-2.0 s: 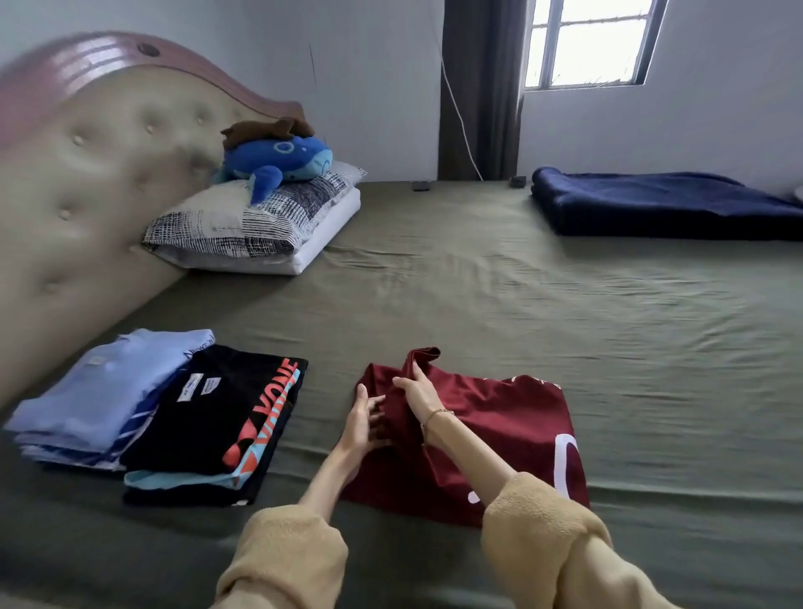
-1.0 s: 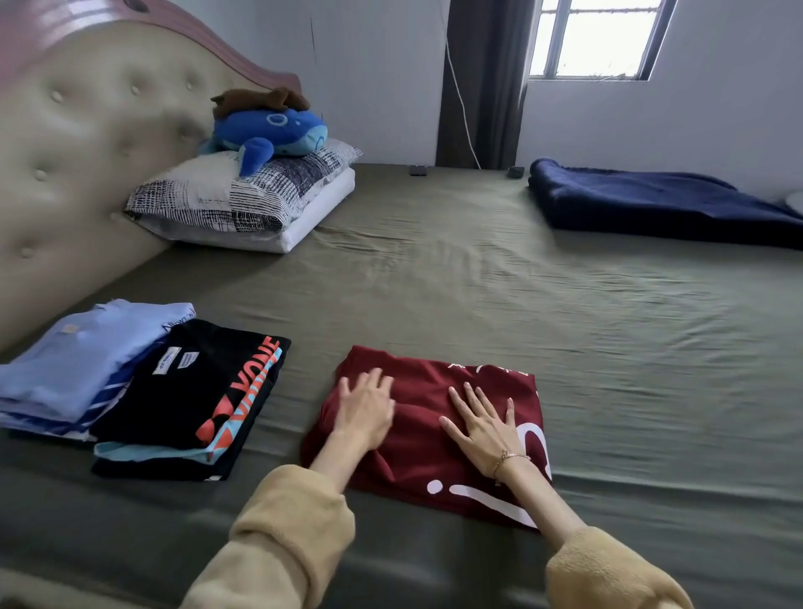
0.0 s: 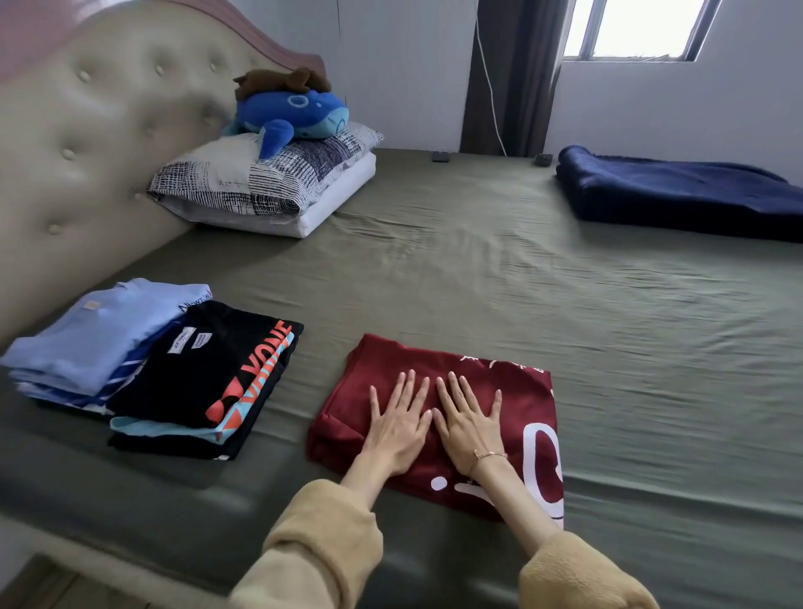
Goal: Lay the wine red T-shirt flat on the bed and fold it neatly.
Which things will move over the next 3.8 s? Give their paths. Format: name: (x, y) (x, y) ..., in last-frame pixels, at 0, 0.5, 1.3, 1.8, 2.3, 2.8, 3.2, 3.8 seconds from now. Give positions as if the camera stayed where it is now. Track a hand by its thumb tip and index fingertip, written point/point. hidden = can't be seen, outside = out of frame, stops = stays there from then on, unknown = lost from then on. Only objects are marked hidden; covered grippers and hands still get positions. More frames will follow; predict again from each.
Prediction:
wine red T-shirt: (437, 424) (441, 425) (451, 425) (551, 442) (505, 437) (485, 429) (486, 429) (500, 405)
left hand: (429, 407)/(424, 373) (419, 415)/(405, 373) (508, 446)/(496, 398) (532, 447)/(528, 415) (457, 392)/(478, 409) (439, 407)/(435, 420) (444, 393)/(422, 402) (467, 371)/(471, 376)
right hand: (434, 406)/(440, 372) (474, 403)/(481, 377) (561, 421)/(567, 432) (660, 422)/(659, 431) (509, 384)/(515, 368) (483, 405)/(475, 394) (519, 405)/(555, 406) (530, 361)/(531, 351)

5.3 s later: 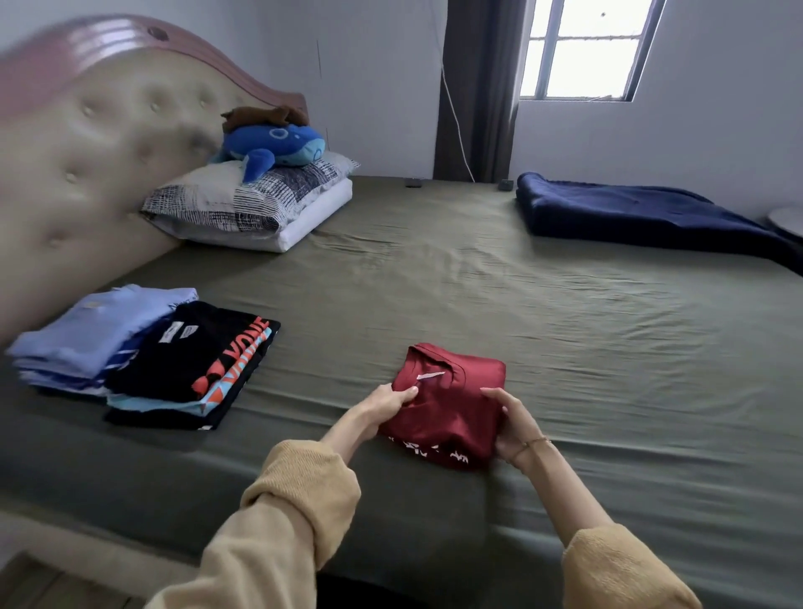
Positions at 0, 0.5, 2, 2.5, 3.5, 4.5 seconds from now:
wine red T-shirt: (448, 406) (303, 368) (196, 343) (198, 342) (194, 349) (191, 357)
stack of folded black and turquoise shirts: (194, 362) (194, 362) (194, 362) (194, 362) (246, 389) (247, 393)
left hand: (416, 391)/(419, 392) (265, 346)/(270, 340) (196, 335)/(189, 319) (200, 340)/(191, 324) (150, 366)/(112, 407) (107, 372)/(125, 420)
right hand: (469, 395)/(461, 396) (320, 364)/(308, 354) (215, 329)/(224, 314) (216, 336)/(224, 319) (223, 311)/(235, 310) (203, 306)/(238, 333)

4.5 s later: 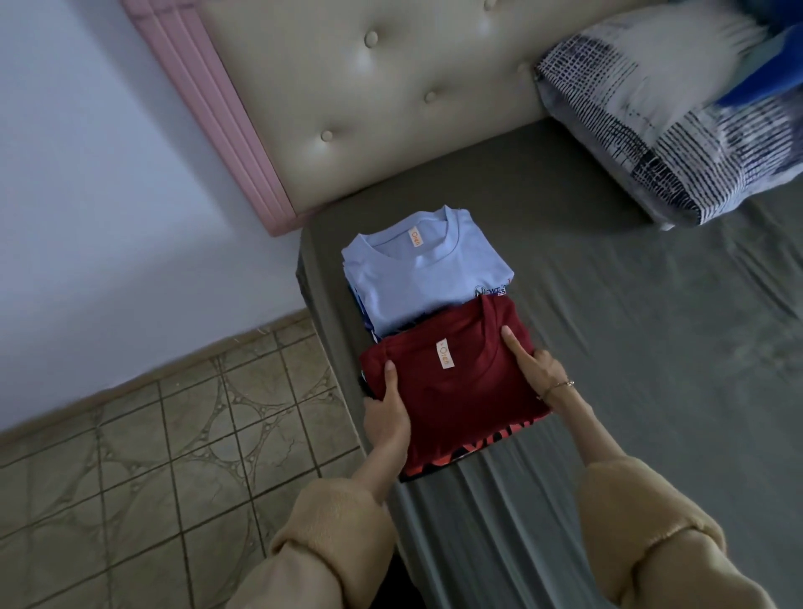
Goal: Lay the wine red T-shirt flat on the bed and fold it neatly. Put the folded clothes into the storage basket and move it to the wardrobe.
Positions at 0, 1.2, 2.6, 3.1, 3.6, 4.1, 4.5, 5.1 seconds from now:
wine red T-shirt: (454, 380) outside hidden hidden hidden hidden outside hidden
stack of folded black and turquoise shirts: (474, 450) outside hidden hidden hidden outside outside hidden
left hand: (384, 363)/(378, 392) outside unknown
right hand: (501, 328)/(513, 367) outside unknown

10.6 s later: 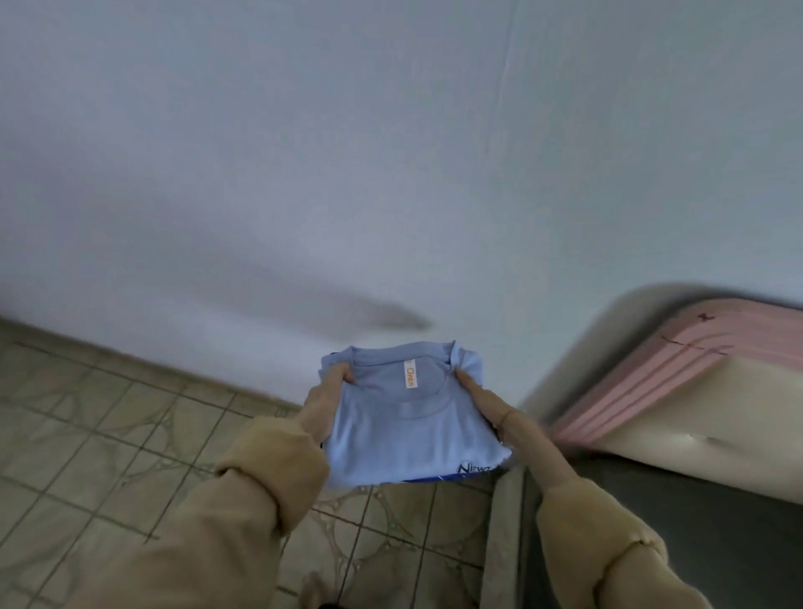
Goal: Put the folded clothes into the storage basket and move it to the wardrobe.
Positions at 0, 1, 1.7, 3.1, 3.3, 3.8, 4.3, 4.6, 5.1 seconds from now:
stack of folded light blue shirts: (412, 414) outside outside outside outside outside outside hidden hidden
left hand: (353, 377)/(357, 395) outside outside outside outside outside outside outside outside
right hand: (450, 362)/(446, 399) outside outside outside outside outside outside outside outside

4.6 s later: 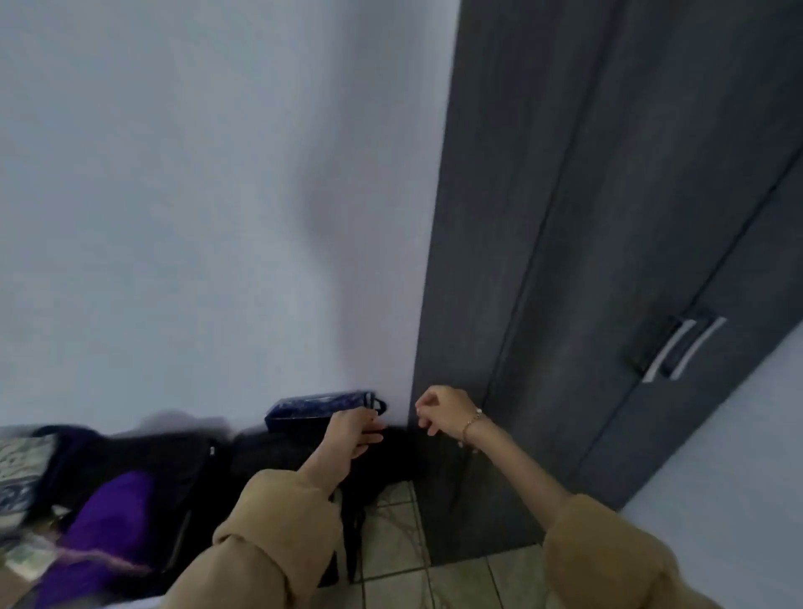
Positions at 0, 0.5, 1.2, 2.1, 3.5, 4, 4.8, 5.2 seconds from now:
dark wardrobe door: (627, 264) (627, 264) (563, 236) (590, 263) (660, 238) (627, 224) stops
dark wardrobe door: (734, 320) (734, 320) (767, 263) (777, 265) outside outside outside outside
left hand: (370, 414)/(381, 416) (669, 377)/(693, 382) (674, 317)/(667, 328) (694, 336)/(713, 361) outside outside outside outside
right hand: (421, 411)/(418, 413) (732, 396)/(709, 390) (688, 316)/(681, 329) (720, 325)/(700, 347) outside outside outside outside

